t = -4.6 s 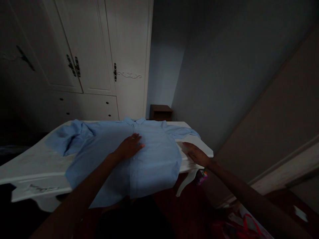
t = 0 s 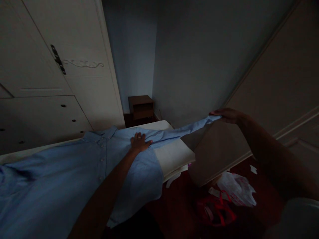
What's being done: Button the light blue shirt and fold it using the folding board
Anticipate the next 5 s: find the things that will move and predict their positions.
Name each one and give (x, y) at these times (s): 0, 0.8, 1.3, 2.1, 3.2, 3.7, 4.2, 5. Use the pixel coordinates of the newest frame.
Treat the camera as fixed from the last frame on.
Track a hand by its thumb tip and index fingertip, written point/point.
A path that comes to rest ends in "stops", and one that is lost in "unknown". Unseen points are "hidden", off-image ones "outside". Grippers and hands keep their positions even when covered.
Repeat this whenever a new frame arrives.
light blue button-up shirt: (92, 173) (94, 172) (95, 173) (91, 181) (97, 179) (100, 179) (98, 178) (96, 179)
left hand: (152, 140)/(145, 135) (151, 141)/(144, 135) (153, 143)/(144, 135) (112, 144)/(135, 144) outside outside outside (141, 130)/(138, 129)

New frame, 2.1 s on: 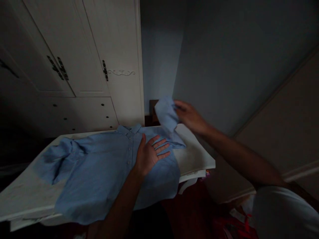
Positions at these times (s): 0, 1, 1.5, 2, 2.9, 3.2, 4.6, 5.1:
light blue button-up shirt: (122, 163) (116, 170) (118, 169) (124, 164) stops
left hand: (143, 134)/(160, 137) (69, 199)/(81, 189) (84, 214)/(88, 203) (85, 201)/(83, 193) (162, 130)/(159, 128) unknown
right hand: (169, 106)/(163, 108) (166, 152)/(167, 143) (167, 150)/(168, 145) (170, 149)/(168, 145) (168, 150)/(167, 148) (171, 151)/(169, 150) (166, 146)/(166, 148) (170, 145)/(170, 146)

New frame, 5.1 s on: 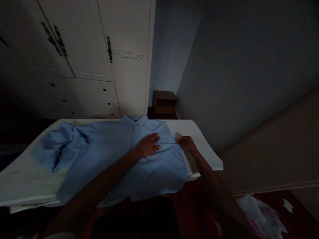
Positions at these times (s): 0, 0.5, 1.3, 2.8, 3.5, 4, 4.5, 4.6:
light blue button-up shirt: (129, 154) (128, 158) (133, 156) (129, 161) (127, 162) (130, 159) stops
left hand: (161, 148)/(160, 138) (158, 154)/(155, 144) (104, 190)/(101, 180) (88, 204)/(88, 201) (89, 205)/(89, 204) (131, 189)/(127, 174) (130, 191)/(126, 174) (127, 194)/(126, 176)

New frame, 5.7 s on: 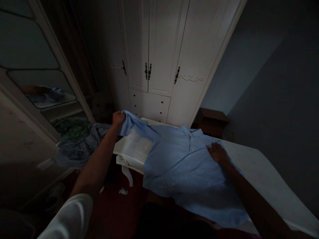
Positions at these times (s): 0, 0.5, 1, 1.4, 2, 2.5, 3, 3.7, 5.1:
right hand: (208, 147)/(210, 145) (207, 147)/(210, 145) (163, 134)/(165, 118) (173, 130)/(176, 121) (225, 120)/(213, 117) (244, 197)/(225, 190) (227, 210)/(224, 199) (225, 205)/(228, 196) (168, 126)/(168, 127)

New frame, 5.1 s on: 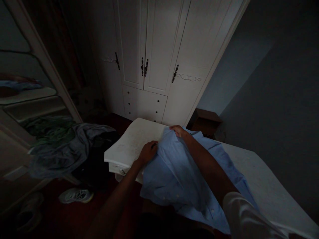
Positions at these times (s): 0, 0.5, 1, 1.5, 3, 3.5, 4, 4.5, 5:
light blue button-up shirt: (187, 171) (187, 171) (187, 171) (187, 170) (191, 171) (194, 172) (196, 176) (197, 179) (197, 180)
left hand: (156, 147)/(159, 143) (154, 151)/(158, 147) (150, 149)/(151, 144) (151, 147)/(150, 150) (150, 154)/(151, 144) (148, 159)/(149, 161) (148, 181)/(146, 185) (148, 182)/(146, 183) (149, 180)/(147, 181)
right hand: (168, 128)/(168, 130) (164, 126)/(166, 127) (165, 128)/(167, 127) (170, 131)/(171, 130) (173, 153)/(172, 143) (231, 236)/(225, 236) (256, 222)/(257, 228) (259, 227)/(262, 232) (261, 225)/(259, 227)

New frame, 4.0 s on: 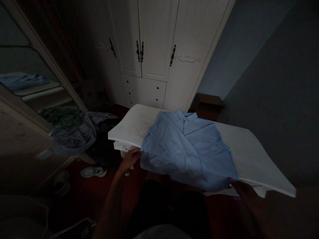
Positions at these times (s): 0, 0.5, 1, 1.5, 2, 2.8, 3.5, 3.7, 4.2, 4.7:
left hand: (143, 151)/(142, 155) (142, 152)/(142, 154) (144, 151)/(143, 153) (145, 147)/(144, 150) (144, 150)/(142, 151) (147, 164)/(146, 167) (146, 173)/(145, 175) (146, 178)/(143, 180) (143, 176)/(139, 179) unknown
right hand: (231, 179)/(233, 184) (232, 182)/(235, 186) (235, 181)/(235, 184) (208, 143)/(211, 138) (202, 140)/(206, 135) (202, 139)/(206, 135) (205, 150)/(202, 149) (205, 168)/(204, 169) (206, 171)/(205, 174) (210, 173)/(207, 176)

